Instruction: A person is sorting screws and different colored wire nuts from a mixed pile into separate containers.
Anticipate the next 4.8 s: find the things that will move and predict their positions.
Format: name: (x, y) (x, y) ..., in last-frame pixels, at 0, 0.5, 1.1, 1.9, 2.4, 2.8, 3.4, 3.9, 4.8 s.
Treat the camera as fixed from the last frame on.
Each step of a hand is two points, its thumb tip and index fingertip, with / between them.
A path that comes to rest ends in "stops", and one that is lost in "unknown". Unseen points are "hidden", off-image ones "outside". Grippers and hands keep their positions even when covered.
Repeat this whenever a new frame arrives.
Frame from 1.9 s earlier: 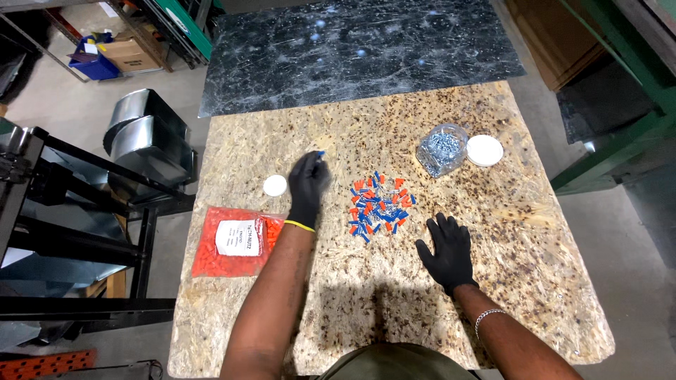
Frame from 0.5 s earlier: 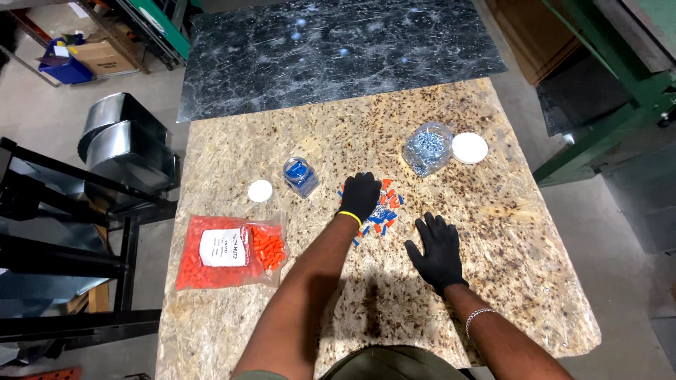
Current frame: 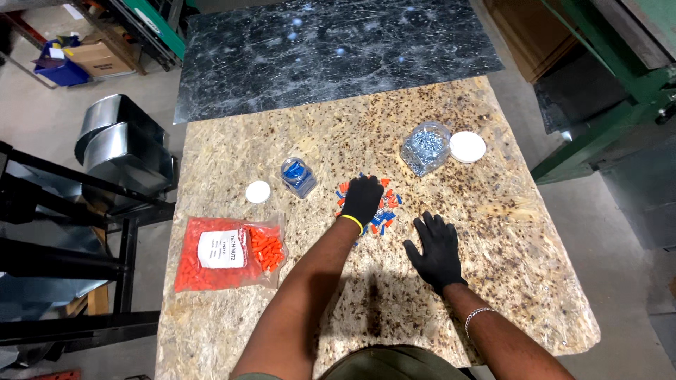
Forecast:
small silver screw: hidden (362, 190) (352, 171) hidden hidden hidden hidden hidden hidden
left hand: (375, 192)/(376, 194) (369, 186)/(365, 186) (359, 166)/(361, 165) (395, 136)/(396, 135) (370, 184)/(372, 177) (373, 182)/(372, 179) (376, 182)/(374, 179) (357, 178)/(358, 168) (395, 156)/(393, 143)

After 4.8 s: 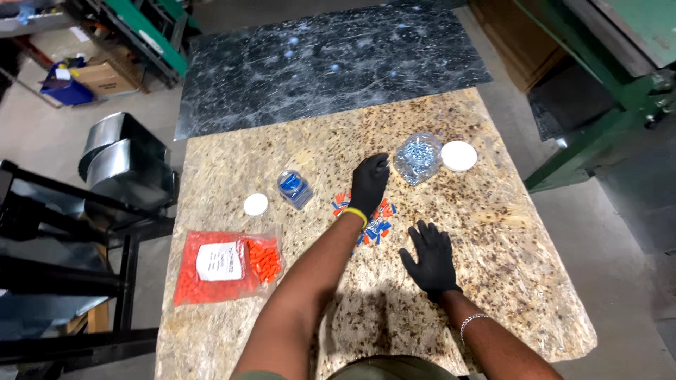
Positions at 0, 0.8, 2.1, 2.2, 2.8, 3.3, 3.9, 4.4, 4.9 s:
orange wire nut: hidden hidden (332, 193) (331, 194) (313, 216) hidden hidden hidden hidden
left hand: (388, 166)/(386, 154) (350, 177)/(352, 172) (335, 197)/(330, 193) (335, 195)/(329, 191) (314, 214)/(310, 211) (250, 235)/(250, 233) (337, 215)/(339, 207) (347, 217)/(346, 208) (345, 217)/(344, 213)

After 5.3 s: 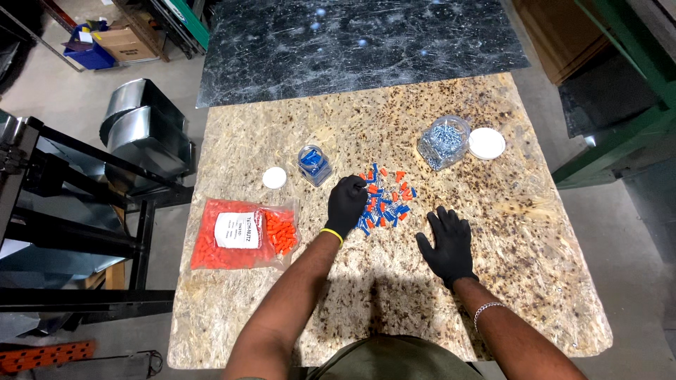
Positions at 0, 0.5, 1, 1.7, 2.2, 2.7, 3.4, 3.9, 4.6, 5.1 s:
small silver screw: (361, 186) (363, 177) (408, 151) hidden hidden hidden hidden hidden hidden hidden
left hand: (363, 190)/(364, 185) (368, 180)/(368, 160) (421, 150)/(421, 143) (369, 157)/(371, 153) (377, 179)/(373, 172) (387, 184)/(382, 175) (383, 172)/(384, 160) (396, 169)/(389, 158) (414, 127)/(416, 121) (364, 167)/(367, 162)

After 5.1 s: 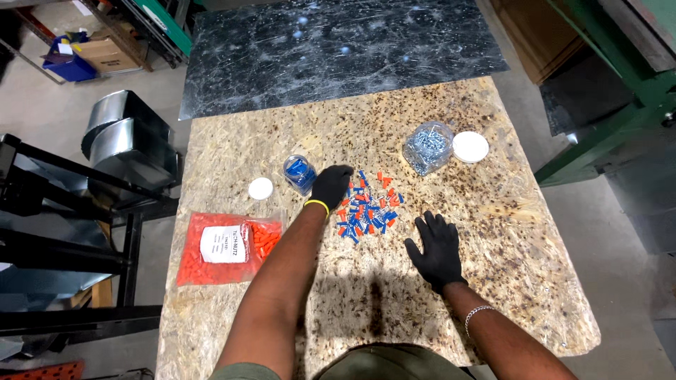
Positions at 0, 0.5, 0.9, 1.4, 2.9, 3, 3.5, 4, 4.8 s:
left hand: (349, 175)/(353, 170) (355, 193)/(357, 184) (355, 194)/(353, 193) (346, 188)/(347, 184) (396, 127)/(398, 119) (379, 133)/(381, 128) (335, 189)/(338, 184) (352, 204)/(353, 200) (350, 199)/(352, 193)

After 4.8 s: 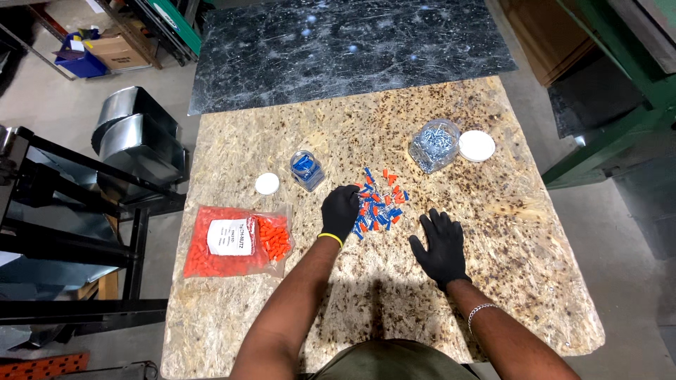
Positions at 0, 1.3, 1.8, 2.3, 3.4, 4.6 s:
small silver screw: (357, 193) (393, 160) hidden hidden hidden hidden
left hand: (356, 195)/(358, 189) (400, 164)/(396, 154) (432, 122)/(427, 115) (355, 173)/(354, 178) (358, 196)/(356, 194) (387, 165)/(390, 162)

